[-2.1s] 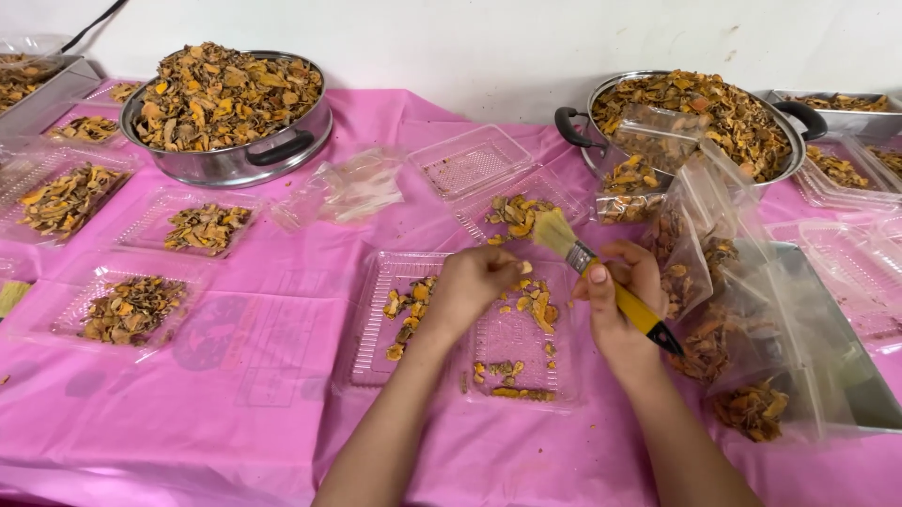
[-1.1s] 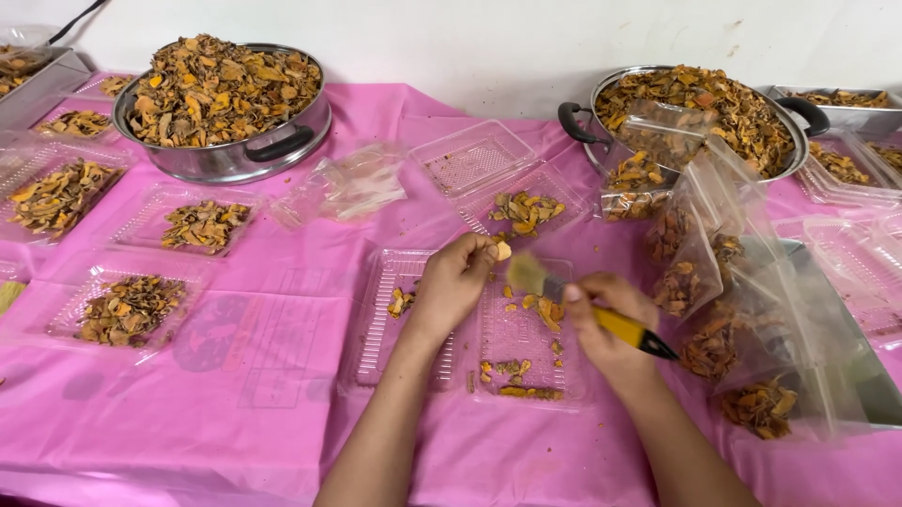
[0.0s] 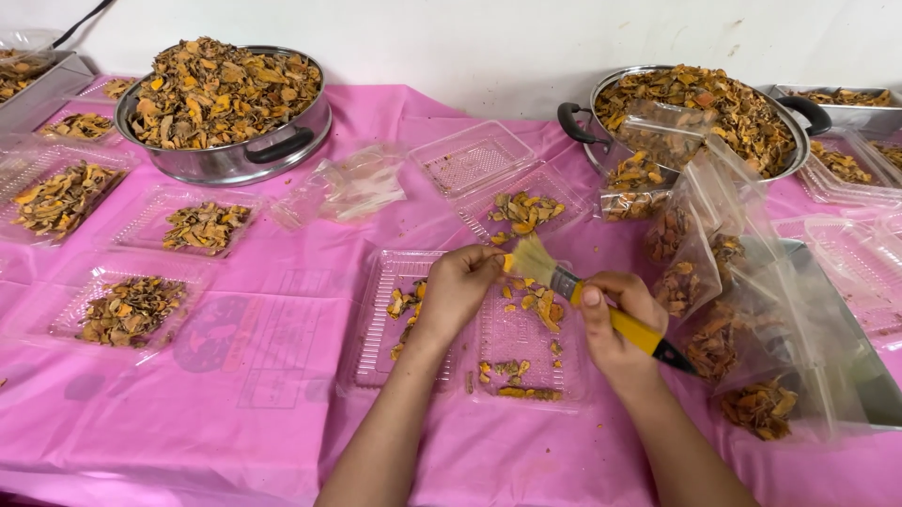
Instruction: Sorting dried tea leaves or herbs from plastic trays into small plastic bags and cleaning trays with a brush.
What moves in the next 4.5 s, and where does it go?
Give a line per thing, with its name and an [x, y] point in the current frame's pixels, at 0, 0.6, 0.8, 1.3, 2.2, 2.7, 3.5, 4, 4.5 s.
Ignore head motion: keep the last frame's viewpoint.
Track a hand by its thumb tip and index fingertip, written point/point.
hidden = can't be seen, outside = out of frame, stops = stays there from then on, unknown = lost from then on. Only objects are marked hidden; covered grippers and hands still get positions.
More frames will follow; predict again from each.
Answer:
yellow-handled brush: [598, 304] [603, 300] [602, 298] [592, 297] [593, 295] [571, 308] [590, 298] [567, 310] [589, 298]
left hand: [502, 262]/[512, 254] [447, 260]/[444, 258] [474, 283]/[478, 270] [525, 313]/[528, 313] [501, 254]/[497, 225] [488, 246]/[480, 217] [507, 298]/[511, 300] [498, 269]/[505, 251] [445, 274]/[447, 255]
right hand: [596, 287]/[589, 291] [583, 280]/[586, 290] [584, 274]/[586, 285] [572, 276]/[575, 285] [584, 280]/[576, 277] [544, 297]/[546, 297] [566, 279]/[573, 274] [536, 295]/[541, 297] [570, 277]/[567, 285]

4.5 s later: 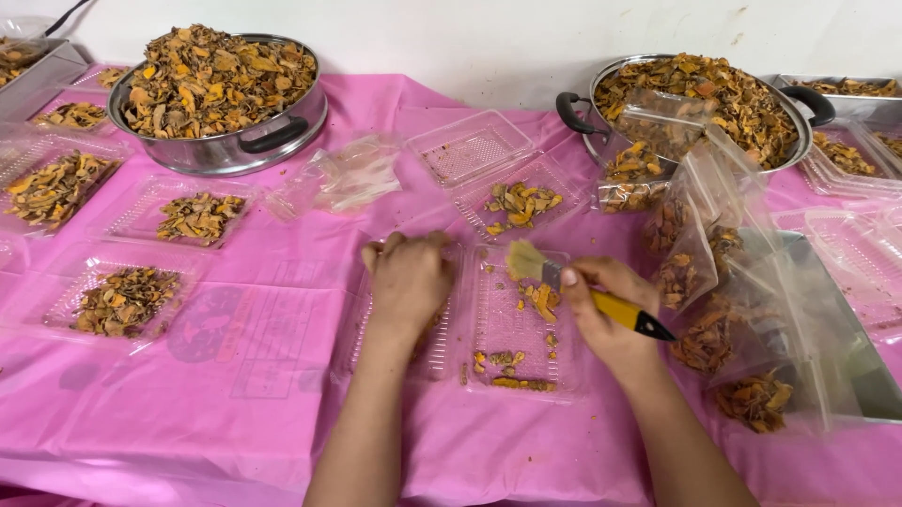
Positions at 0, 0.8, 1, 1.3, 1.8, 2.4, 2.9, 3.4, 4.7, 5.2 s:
yellow-handled brush: [588, 292] [589, 293] [576, 308] [562, 306] [595, 290] [593, 290] [577, 297] [557, 311] [592, 295] [567, 310]
left hand: [443, 266]/[446, 247] [522, 301]/[518, 297] [509, 254]/[508, 249] [499, 245]/[499, 240] [524, 286]/[524, 284] [507, 284]/[508, 286] [485, 253]/[483, 260] [466, 241]/[466, 239] [523, 288]/[521, 287] [470, 252]/[479, 245]
right hand: [569, 270]/[565, 278] [570, 267]/[568, 276] [551, 286]/[557, 305] [538, 287]/[538, 297] [580, 264]/[576, 276] [580, 263]/[578, 276] [556, 281]/[553, 282] [529, 297]/[533, 296] [577, 274]/[574, 280] [535, 294]/[542, 301]

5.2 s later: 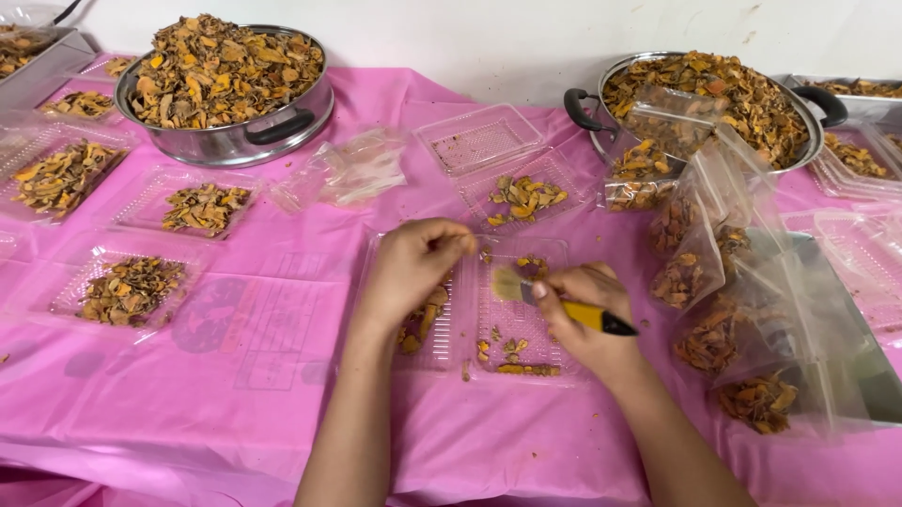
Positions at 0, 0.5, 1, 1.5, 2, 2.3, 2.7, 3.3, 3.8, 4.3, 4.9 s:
yellow-handled brush: [564, 304] [581, 291] [602, 290] [586, 293] [588, 292] [578, 300] [585, 295] [602, 284] [590, 299] [569, 300] [604, 290]
long dried herb slice: hidden [535, 292] [535, 292] [535, 292] [535, 292] [535, 292] [535, 292] [515, 262] [498, 237] [499, 238] [477, 246]
left hand: [468, 246]/[477, 239] [498, 327]/[499, 326] [501, 279]/[495, 269] [458, 318]/[458, 300] [483, 328]/[484, 330] [495, 270]/[497, 264] [453, 267]/[444, 260] [530, 294]/[533, 293] [492, 235]/[498, 236] [488, 237]/[502, 244] [473, 222]/[489, 229]
right hand: [533, 288]/[539, 296] [559, 272]/[560, 279] [596, 266]/[586, 272] [563, 268]/[564, 278] [570, 265]/[569, 275] [559, 284]/[560, 289] [557, 277]/[561, 281] [587, 260]/[589, 266] [568, 278]/[568, 286] [544, 282]/[548, 290] [607, 273]/[591, 270]

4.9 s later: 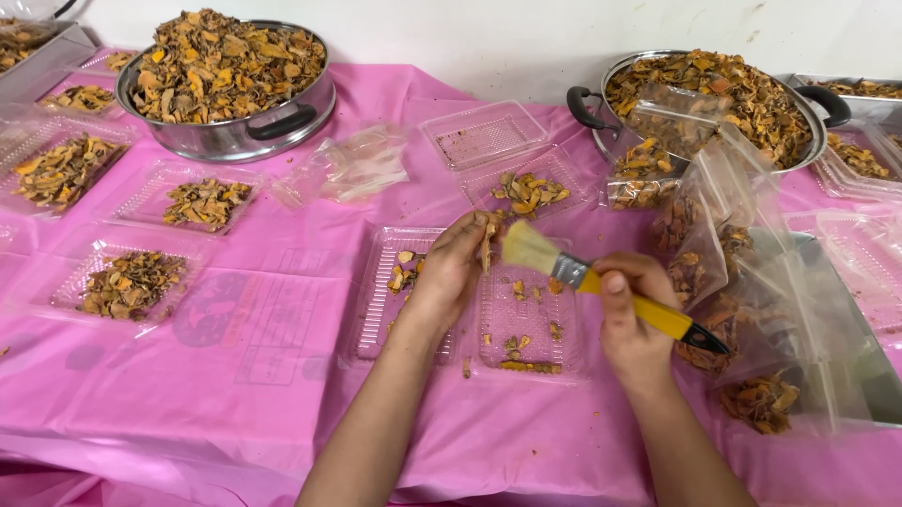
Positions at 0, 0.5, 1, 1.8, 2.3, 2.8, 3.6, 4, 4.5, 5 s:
yellow-handled brush: [613, 289] [609, 287] [622, 279] [611, 282] [618, 283] [620, 283] [613, 296] [632, 284] [630, 276] [635, 274]
left hand: [482, 219]/[498, 227] [446, 277]/[424, 276] [518, 293]/[514, 297] [423, 260]/[414, 259] [517, 337]/[510, 332] [513, 328]/[503, 319] [500, 258]/[513, 245] [428, 284]/[425, 286] [556, 313]/[555, 309] [558, 281]/[550, 279]
right hand: [616, 272]/[600, 269] [598, 263]/[586, 269] [614, 249]/[602, 257] [593, 258]/[590, 262] [602, 257]/[600, 264] [607, 258]/[602, 265] [601, 275]/[591, 276] [615, 258]/[608, 270] [619, 244]/[614, 257] [630, 243]/[622, 261]

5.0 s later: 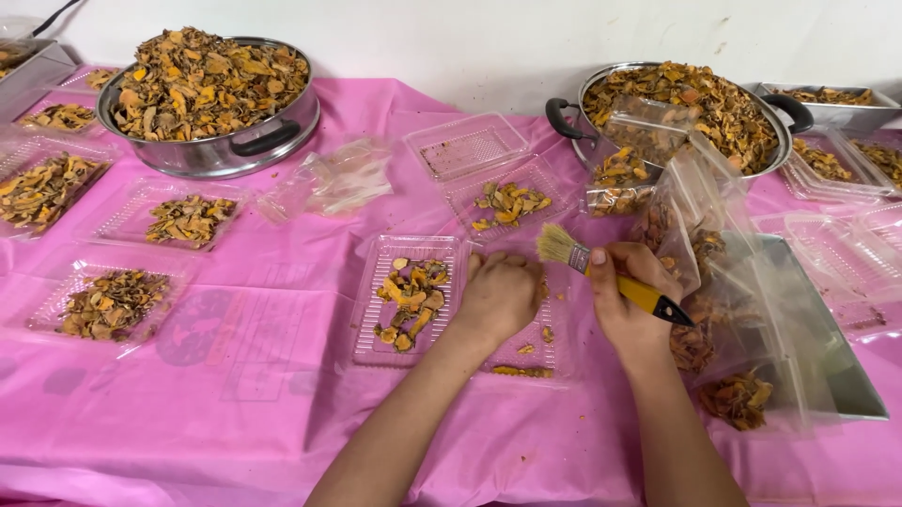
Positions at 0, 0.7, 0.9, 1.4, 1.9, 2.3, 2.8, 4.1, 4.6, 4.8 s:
yellow-handled brush: [612, 276] [584, 299] [577, 296] [581, 290] [610, 273] [598, 278] [566, 293] [600, 274] [607, 270] [606, 268]
round dried herb slice: hidden [499, 248] [496, 251] [467, 257] hidden hidden hidden hidden hidden hidden
left hand: [541, 285]/[534, 283] [495, 248]/[509, 256] [498, 255]/[507, 249] [465, 249]/[466, 259] [521, 286]/[526, 287] [518, 258]/[525, 247] [494, 247]/[499, 223] [542, 277]/[545, 273] [516, 262]/[519, 254] [509, 262]/[511, 256]
right hand: [606, 246]/[599, 264] [562, 274]/[564, 287] [550, 286]/[548, 289] [557, 271]/[558, 276] [593, 247]/[590, 253] [579, 259]/[581, 260] [538, 275]/[542, 280] [583, 253]/[586, 255] [590, 249]/[593, 255] [584, 248]/[588, 247]

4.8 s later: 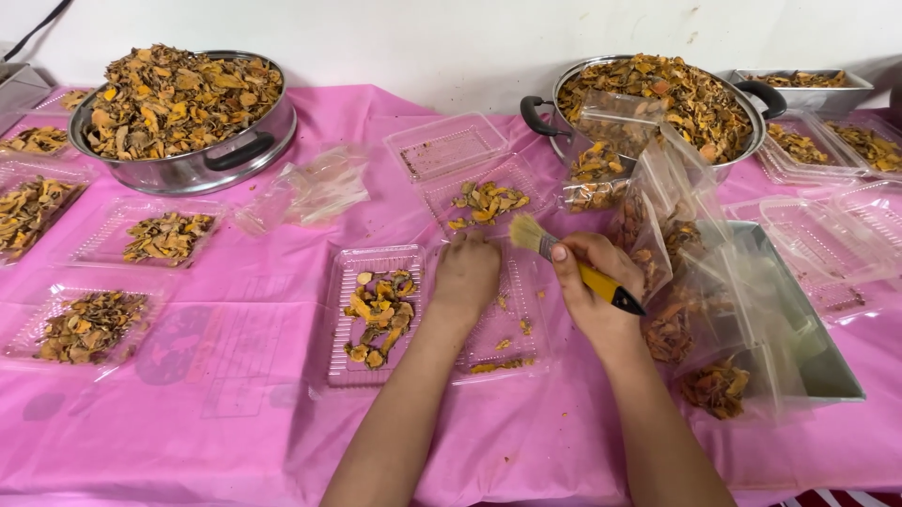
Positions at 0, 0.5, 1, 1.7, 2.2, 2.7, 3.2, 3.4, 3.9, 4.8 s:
yellow-handled brush: [575, 265] [546, 264] [546, 264] [541, 265] [549, 270] [543, 290] [538, 297] [553, 288] [554, 284] [550, 279]
small dried herb slice: hidden hidden hidden hidden hidden [472, 236] [435, 225] hidden hidden hidden
left hand: [487, 262]/[490, 257] [478, 268]/[481, 267] [486, 269]/[488, 270] [483, 280]/[487, 283] [477, 261]/[479, 264] [470, 244]/[488, 231] [429, 234]/[440, 223] [383, 298]/[391, 303] [447, 273]/[452, 272] [395, 269]/[402, 266]
right hand: [553, 246]/[557, 245] [540, 249]/[537, 237] [542, 249]/[539, 238] [534, 250]/[533, 241] [542, 255]/[537, 247] [530, 275]/[521, 271] [519, 275]/[513, 277] [537, 267]/[527, 269] [539, 263]/[531, 263] [530, 262]/[524, 262]

